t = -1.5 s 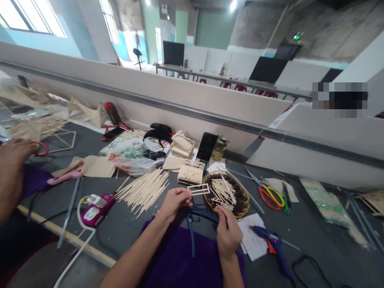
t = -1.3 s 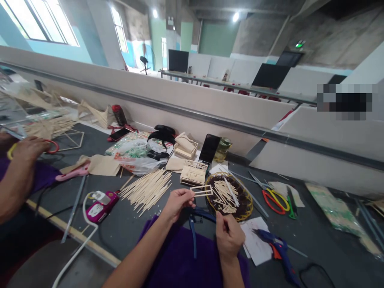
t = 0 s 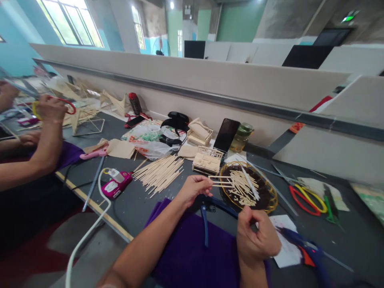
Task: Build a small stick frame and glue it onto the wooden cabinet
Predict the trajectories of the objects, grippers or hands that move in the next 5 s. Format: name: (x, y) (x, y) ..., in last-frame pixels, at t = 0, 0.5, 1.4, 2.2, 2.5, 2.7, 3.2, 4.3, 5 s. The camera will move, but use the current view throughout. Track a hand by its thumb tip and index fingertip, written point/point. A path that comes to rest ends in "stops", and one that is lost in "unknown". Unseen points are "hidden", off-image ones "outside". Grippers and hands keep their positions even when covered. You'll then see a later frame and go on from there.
small rectangular stick frame: (220, 182) (215, 178) (194, 160) (201, 162) (200, 161) (203, 163) (211, 179) (201, 173) (216, 190)
blue cutting pliers: (209, 210) (209, 210) (212, 202) (241, 167) (246, 165) stops
woven basket of stick offcuts: (247, 187) (247, 187) (247, 187) (247, 187) (246, 182) (251, 179) (259, 176) stops
left hand: (215, 181)/(212, 184) (211, 179)/(208, 179) (191, 163)/(189, 164) (195, 167)/(193, 167) (194, 166)/(193, 166) (196, 168)/(194, 167) (207, 181)/(203, 181) (197, 175)/(192, 177) (212, 190)/(208, 192)
right hand: (246, 206)/(243, 217) (258, 202)/(255, 198) (229, 209)/(228, 208) (250, 177)/(254, 176) (226, 191)/(228, 188) (238, 190)/(233, 188) (241, 190)/(236, 187) (188, 227)/(186, 225) (230, 196)/(225, 196)

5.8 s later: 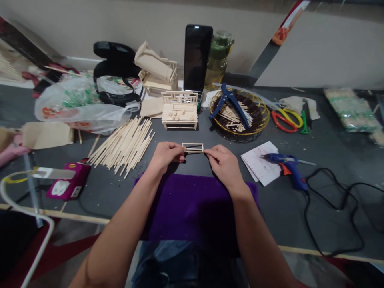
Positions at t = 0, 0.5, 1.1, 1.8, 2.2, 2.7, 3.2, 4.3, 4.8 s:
left hand: (190, 149)/(185, 152) (187, 151)/(185, 154) (183, 150)/(184, 150) (191, 150)/(189, 153) (192, 151)/(191, 153) (178, 149)/(180, 147) (178, 153)/(182, 149) (182, 147)/(183, 148) (187, 150)/(188, 152)
right hand: (209, 154)/(202, 152) (201, 149)/(196, 149) (206, 149)/(201, 149) (204, 152)/(199, 153) (203, 153)/(200, 153) (195, 151)/(193, 153) (187, 151)/(187, 154) (206, 144)/(203, 146) (202, 148)/(197, 147)

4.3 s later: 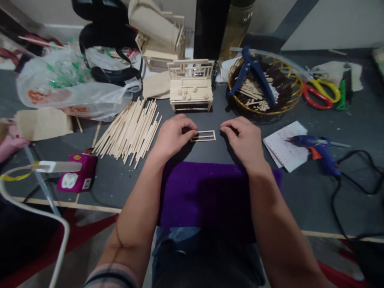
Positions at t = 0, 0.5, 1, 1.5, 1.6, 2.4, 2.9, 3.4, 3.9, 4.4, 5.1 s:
small rectangular stick frame: (203, 136) (204, 136) (204, 136) (203, 137) (203, 137) (206, 140) (207, 140) (209, 139) stops
left hand: (195, 131)/(196, 133) (200, 135)/(200, 137) (200, 136)/(200, 137) (193, 129)/(195, 130) (187, 127)/(189, 128) (199, 142)/(203, 136) (202, 138)/(203, 137) (205, 138)/(205, 142) stops
right hand: (224, 126)/(219, 129) (217, 131)/(211, 131) (217, 132)/(211, 132) (218, 132)/(212, 132) (217, 132)/(211, 133) (212, 138)/(210, 141) (212, 138)/(210, 141) (218, 135)/(214, 138) (220, 144)/(217, 135) stops

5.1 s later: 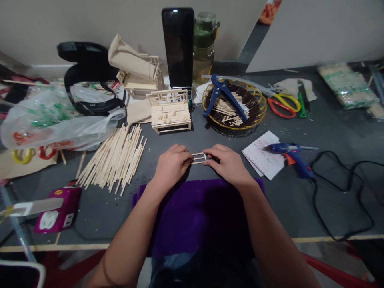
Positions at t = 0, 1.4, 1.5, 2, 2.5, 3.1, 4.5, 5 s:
small round wooden ornament: hidden hidden hidden (181, 117) (190, 135) (201, 156) stops
right hand: (205, 160)/(201, 154) (205, 154)/(200, 148) (201, 143)/(196, 142) (183, 119)/(181, 124) (203, 154)/(199, 156) (205, 153)/(200, 154) (207, 154)/(203, 156) (205, 155)/(203, 157)

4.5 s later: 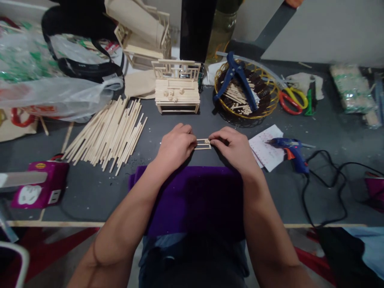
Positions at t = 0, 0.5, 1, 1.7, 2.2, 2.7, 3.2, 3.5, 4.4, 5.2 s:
small rectangular stick frame: (199, 144) (200, 144) (200, 144) (202, 143) (203, 144) (201, 145) (199, 145) (198, 146) (199, 145) (193, 148)
left hand: (195, 142)/(194, 147) (194, 143)/(194, 147) (194, 143)/(194, 147) (195, 143)/(194, 147) (195, 145)/(193, 148) (186, 149)/(187, 140) (188, 152)/(185, 139) (187, 150)/(187, 142) (185, 144)/(185, 142) (160, 128)/(163, 121)
right hand: (212, 140)/(208, 141) (210, 141)/(207, 143) (211, 139)/(209, 141) (210, 138)/(205, 140) (210, 138)/(205, 140) (215, 136)/(211, 137) (222, 132)/(219, 132) (217, 140)/(214, 140) (221, 136)/(217, 136) (180, 93)/(176, 96)

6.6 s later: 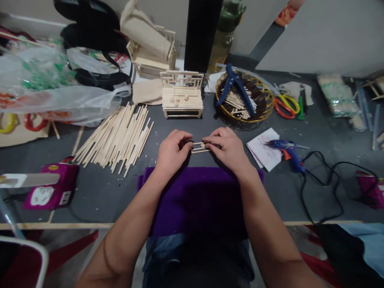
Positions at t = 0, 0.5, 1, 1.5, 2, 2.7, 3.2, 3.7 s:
small round wooden ornament: (176, 104) (176, 104) (176, 104) (180, 110) (196, 146) stops
left hand: (190, 143)/(193, 139) (194, 149)/(195, 144) (155, 120)/(153, 117) (162, 128)/(161, 119) (189, 151)/(191, 141) (193, 149)/(196, 145) (194, 147)/(196, 142) (194, 148)/(198, 144)
right hand: (207, 143)/(202, 141) (213, 140)/(209, 140) (190, 111)/(186, 111) (183, 110)/(181, 112) (197, 145)/(195, 145) (214, 143)/(212, 145) (204, 145)/(200, 142) (204, 147)/(201, 142)

